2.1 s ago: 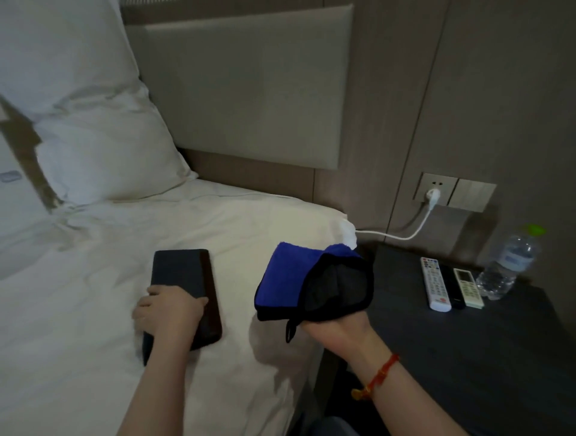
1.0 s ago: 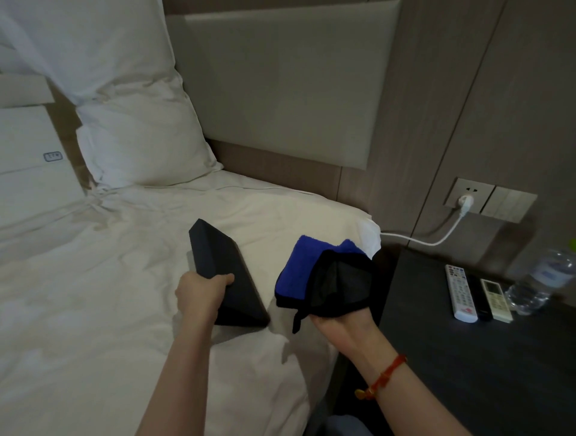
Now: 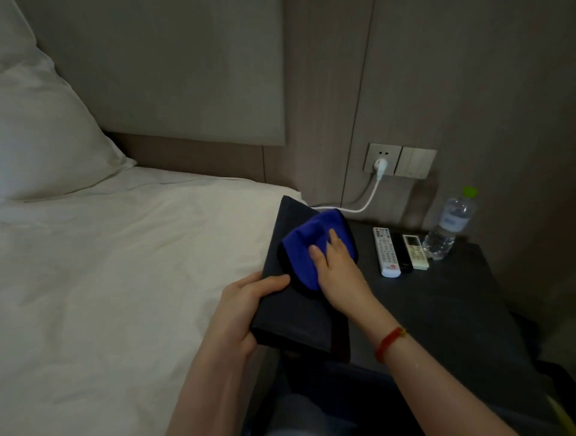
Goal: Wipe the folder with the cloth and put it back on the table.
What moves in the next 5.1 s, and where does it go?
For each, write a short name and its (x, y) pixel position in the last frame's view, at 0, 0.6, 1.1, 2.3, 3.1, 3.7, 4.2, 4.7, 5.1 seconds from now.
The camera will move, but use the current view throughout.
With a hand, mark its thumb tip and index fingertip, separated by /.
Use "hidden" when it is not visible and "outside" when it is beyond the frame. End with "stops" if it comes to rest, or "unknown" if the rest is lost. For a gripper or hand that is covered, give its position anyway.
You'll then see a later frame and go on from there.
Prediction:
dark folder with brown spine: (304, 280) (382, 275) (414, 244) (420, 310) (413, 308) (366, 270) (373, 273) (384, 265) (362, 279)
blue cloth with black trim: (315, 247) (395, 241) (425, 306) (398, 271) (410, 258) (404, 309) (395, 302) (431, 302) (406, 310)
left hand: (293, 285)/(296, 274) (373, 286)/(370, 273) (397, 259)/(382, 249) (392, 287)/(407, 281) (391, 281)/(404, 275) (356, 258)/(365, 262) (369, 264)/(374, 269) (386, 275)/(390, 284) (351, 284)/(358, 290)
right hand: (309, 245)/(322, 224) (394, 235)/(405, 223) (417, 296)/(406, 287) (393, 272)/(391, 239) (402, 259)/(401, 227) (392, 322)/(387, 280) (399, 345)/(397, 296) (416, 287)/(420, 286) (390, 302)/(389, 297)

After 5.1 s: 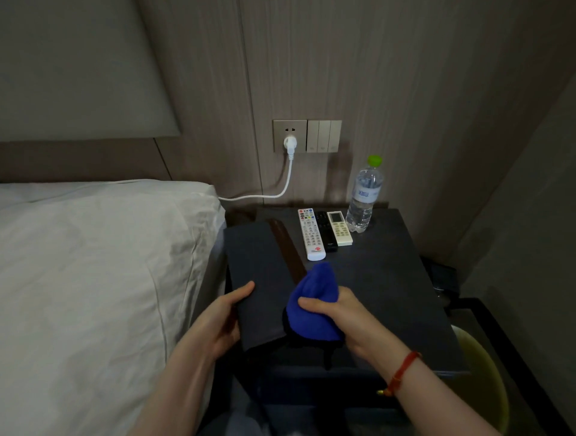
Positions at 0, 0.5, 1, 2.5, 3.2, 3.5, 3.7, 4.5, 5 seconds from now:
dark folder with brown spine: (267, 280) (279, 251) (282, 241) (280, 236) stops
blue cloth with black trim: (315, 306) (297, 261) (321, 252) (333, 294) (340, 324) (329, 330) (324, 328) stops
left hand: (258, 287)/(269, 291) (271, 249)/(274, 259) (276, 233)/(273, 243) (327, 274)/(337, 283) (317, 306)/(318, 301) (308, 312)/(302, 305) (296, 314)/(293, 299) (281, 305)/(277, 293) (282, 308)/(272, 299)
right hand: (296, 302)/(298, 293) (295, 255)/(301, 259) (324, 244)/(323, 249) (335, 280)/(329, 273) (377, 323)/(372, 324) (379, 315)/(379, 323) (343, 323)/(360, 344) (371, 313)/(361, 313) (378, 316)/(384, 306)

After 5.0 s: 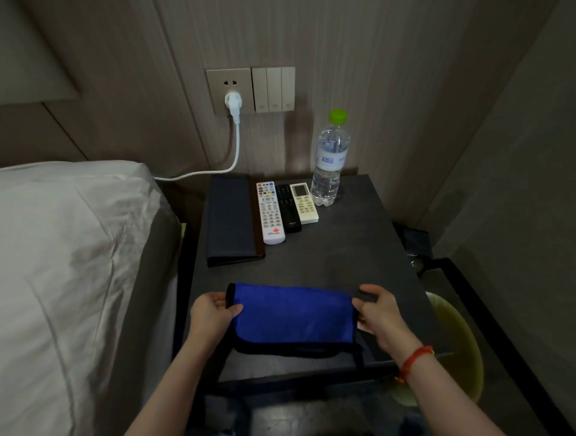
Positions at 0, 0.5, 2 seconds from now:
blue cloth with black trim: (292, 317) (314, 316) (357, 231)
left hand: (241, 307)/(230, 296) (291, 285)/(289, 276) (338, 229)/(334, 217)
right hand: (352, 302)/(358, 289) (351, 304)/(344, 295) (366, 229)/(371, 226)

